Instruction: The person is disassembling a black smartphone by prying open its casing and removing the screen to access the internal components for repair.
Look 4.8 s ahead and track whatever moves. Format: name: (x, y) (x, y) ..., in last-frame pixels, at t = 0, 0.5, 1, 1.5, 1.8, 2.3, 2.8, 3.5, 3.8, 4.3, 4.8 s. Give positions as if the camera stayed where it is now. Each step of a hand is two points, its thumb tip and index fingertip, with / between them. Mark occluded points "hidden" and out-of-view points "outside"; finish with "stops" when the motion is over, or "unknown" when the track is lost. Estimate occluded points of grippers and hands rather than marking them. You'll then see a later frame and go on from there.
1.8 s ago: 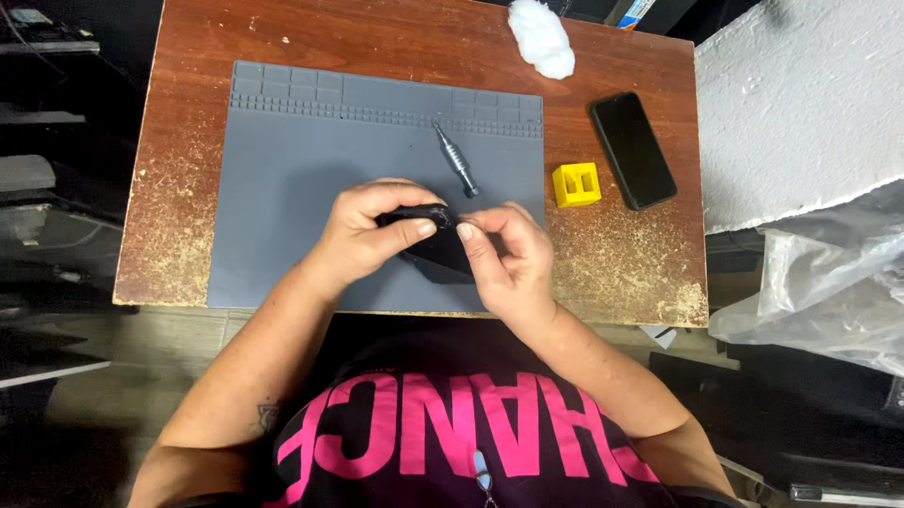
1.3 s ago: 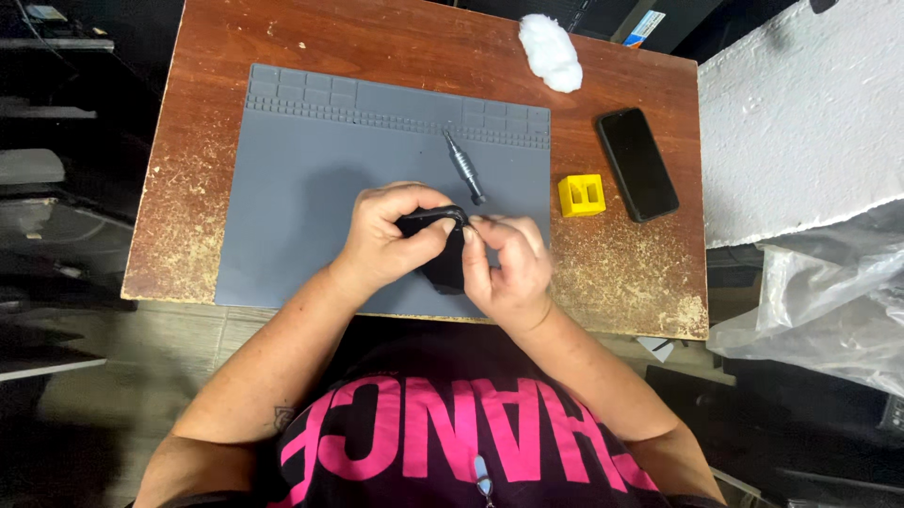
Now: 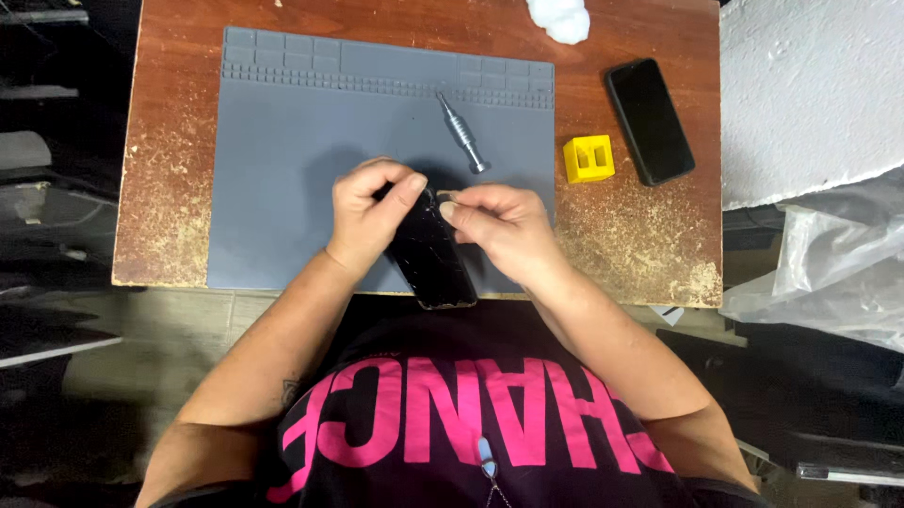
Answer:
black smartphone with cracked screen: (428, 251) (427, 256) (421, 222) (414, 224) (412, 206) (408, 240) (410, 237) (406, 234) (406, 234) (408, 228) (406, 236)
thin translucent pry pick: (442, 202) (436, 204) (414, 163) (406, 189) (420, 205) (444, 232) (468, 259) (469, 254) (467, 251) (459, 243) (456, 248)
left hand: (421, 175)/(419, 185) (425, 186)/(428, 194) (404, 168)/(408, 124) (399, 164)/(411, 159) (372, 157)/(379, 148) (354, 211)/(354, 205) (420, 243)/(405, 223) (420, 243)/(402, 229) (420, 243)/(402, 228) (426, 241)/(402, 227) (415, 235)/(409, 228)
right hand: (448, 211)/(449, 203) (433, 214)/(437, 201) (420, 176)/(421, 148) (407, 198)/(416, 198) (451, 214)/(454, 211) (474, 272)/(480, 267) (471, 264)/(482, 270) (472, 261)/(475, 261) (468, 261)/(469, 259) (459, 248)/(459, 250) (452, 254)/(453, 252)

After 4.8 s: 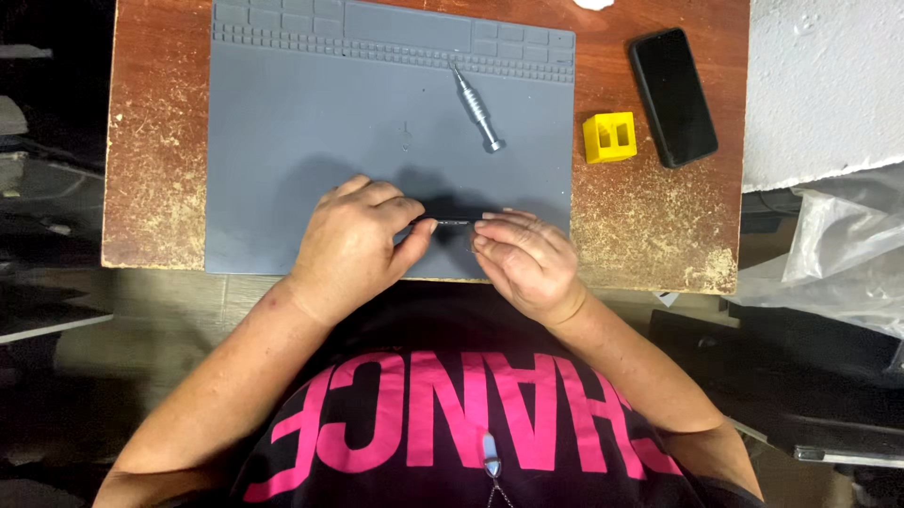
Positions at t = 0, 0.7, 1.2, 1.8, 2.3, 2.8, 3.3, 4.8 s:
black smartphone with cracked screen: (420, 222) (426, 223) (440, 224) (393, 219) (404, 216) (398, 215) (398, 215) (399, 224)
thin translucent pry pick: (473, 236) (457, 235) (459, 226) (462, 215) (491, 224) (481, 226) (478, 224) (461, 223)
left hand: (430, 221)/(422, 213) (427, 233)/(420, 218) (427, 234)/(431, 217) (439, 232)/(448, 219) (440, 231)/(449, 211) (439, 235)/(449, 217) (438, 234)/(450, 216) (434, 229)/(444, 223)
right hand: (469, 241)/(471, 239) (458, 236)/(466, 238) (468, 230)/(469, 230) (469, 217)/(469, 216) (499, 223)/(488, 204) (483, 239)/(485, 237) (482, 236)/(483, 231) (469, 220)/(480, 236)

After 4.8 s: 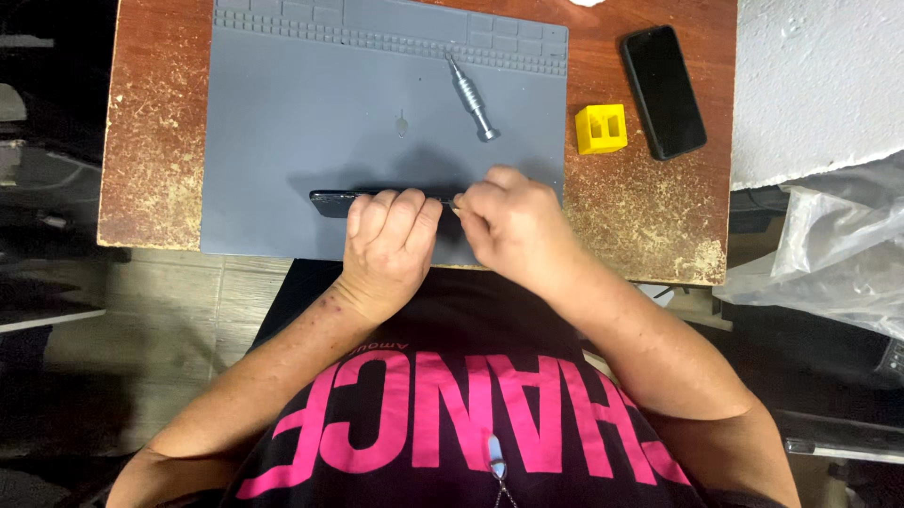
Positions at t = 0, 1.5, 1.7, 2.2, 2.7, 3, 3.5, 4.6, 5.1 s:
black smartphone with cracked screen: (393, 203) (404, 207) (400, 215) (460, 205) (433, 186) (434, 184) (439, 183) (471, 193) (468, 203)
thin translucent pry pick: (453, 205) hidden hidden (492, 204) (489, 197) (476, 200) (478, 199) (514, 205) (506, 210)
left hand: (427, 209)/(437, 203) (440, 207)/(450, 197) (448, 214)/(445, 207) (478, 233)/(453, 217) (465, 225)/(447, 140) (468, 227)/(448, 141) (469, 229)/(457, 134) (478, 201)/(489, 179) (472, 213)/(483, 190)
right hand: (462, 202)/(472, 217) (484, 211)/(483, 198) (483, 214)/(484, 199) (500, 210)/(506, 205) (486, 209)/(495, 186) (476, 209)/(487, 189) (480, 203)/(490, 195) (512, 213)/(527, 213) (499, 213)/(513, 213)

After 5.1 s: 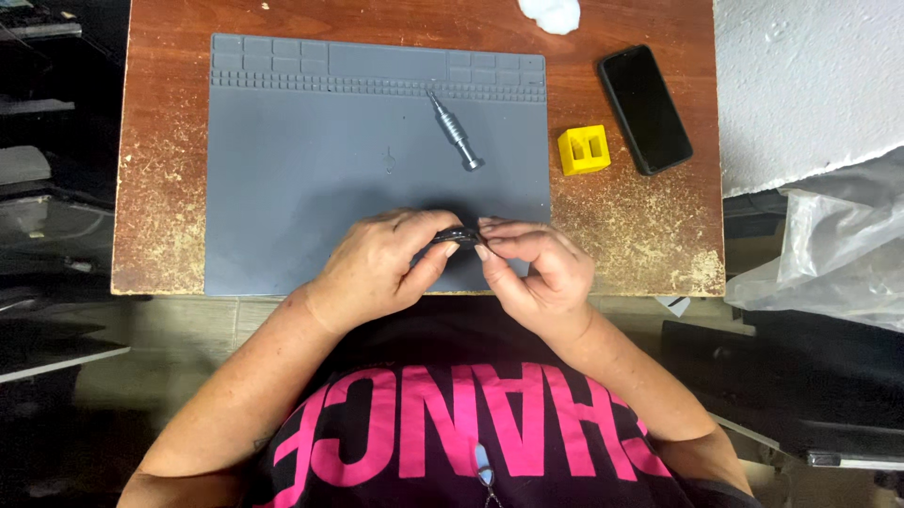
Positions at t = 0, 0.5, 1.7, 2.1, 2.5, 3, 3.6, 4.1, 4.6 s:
black smartphone with cracked screen: (446, 237) (446, 248) (462, 238) (460, 224) (471, 235) (436, 247) (429, 241) (409, 246) (409, 252)
left hand: (451, 247)/(461, 224) (449, 257)/(459, 233) (466, 251)/(464, 225) (461, 237)/(457, 217) (471, 247)/(472, 222) (480, 246)/(491, 245) (473, 236)/(483, 232) (477, 246)/(485, 234) (473, 273)/(487, 246)
right hand: (476, 246)/(489, 245) (472, 257)/(480, 258) (482, 245)/(482, 249) (484, 228)/(480, 235) (496, 232)/(499, 234) (513, 243)/(518, 230) (513, 226)/(513, 222) (498, 219)/(502, 220) (490, 231)/(493, 225)

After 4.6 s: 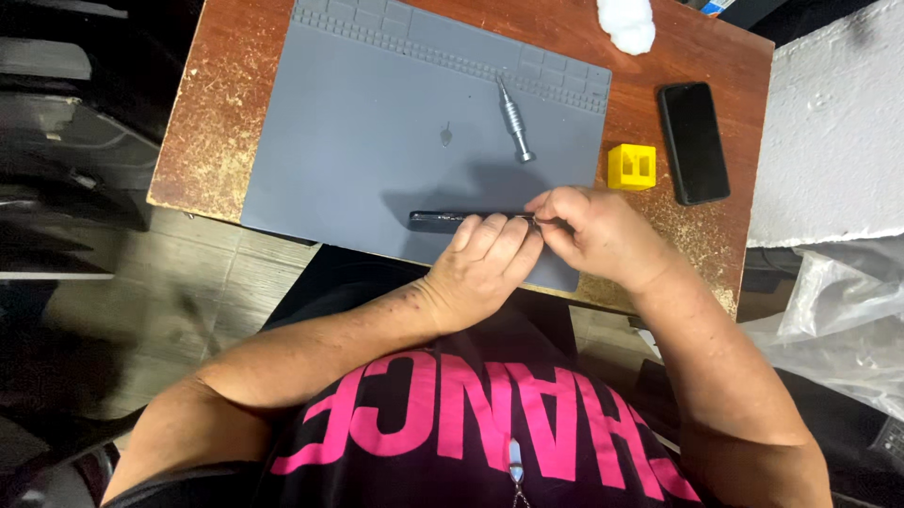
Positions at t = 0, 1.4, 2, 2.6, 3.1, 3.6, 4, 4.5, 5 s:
black smartphone with cracked screen: (463, 222) (502, 186) (498, 185) (490, 183) (488, 186) (489, 186) (491, 191) stops
left hand: (522, 254)/(540, 232) (517, 213)/(506, 129) (514, 210)/(502, 131) (504, 208)/(490, 137) (504, 205)/(487, 139) (506, 207)/(487, 140) (510, 211)/(488, 142) (495, 216)/(484, 154) (485, 210)/(485, 155)
right hand: (539, 220)/(545, 215) (524, 221)/(537, 225) (524, 219)/(532, 231) (523, 226)/(529, 230) (541, 220)/(531, 200) (531, 219)/(533, 218) (530, 206)/(534, 214) (522, 198)/(531, 208) (520, 190)/(530, 197)

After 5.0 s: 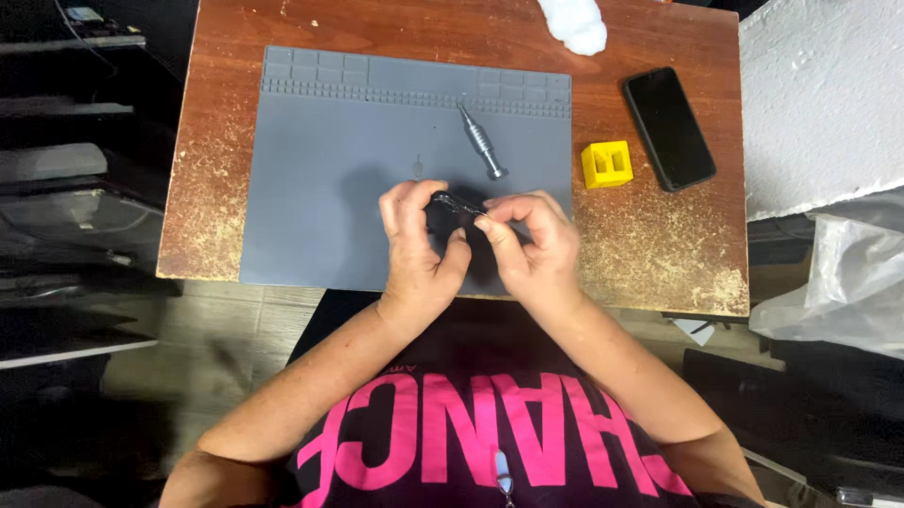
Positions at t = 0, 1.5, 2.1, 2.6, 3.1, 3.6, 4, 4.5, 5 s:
black smartphone with cracked screen: (455, 222) (452, 230) (452, 239) (444, 224) (444, 230) (448, 227) (458, 219) (456, 218) (435, 215)
left hand: (458, 235)/(445, 186) (456, 234)/(452, 201) (461, 245)/(457, 214) (456, 233)/(453, 209) (456, 233)/(453, 216) (463, 228)/(465, 212) (462, 221)/(469, 204) (462, 219)/(464, 204) (397, 211)/(390, 196)
right hand: (482, 212)/(494, 217) (484, 227)/(485, 226) (476, 241)/(470, 245) (475, 231)/(471, 237) (471, 233)/(476, 236) (483, 229)/(489, 228) (488, 223)/(495, 217) (484, 228)/(491, 223) (497, 227)/(504, 225)

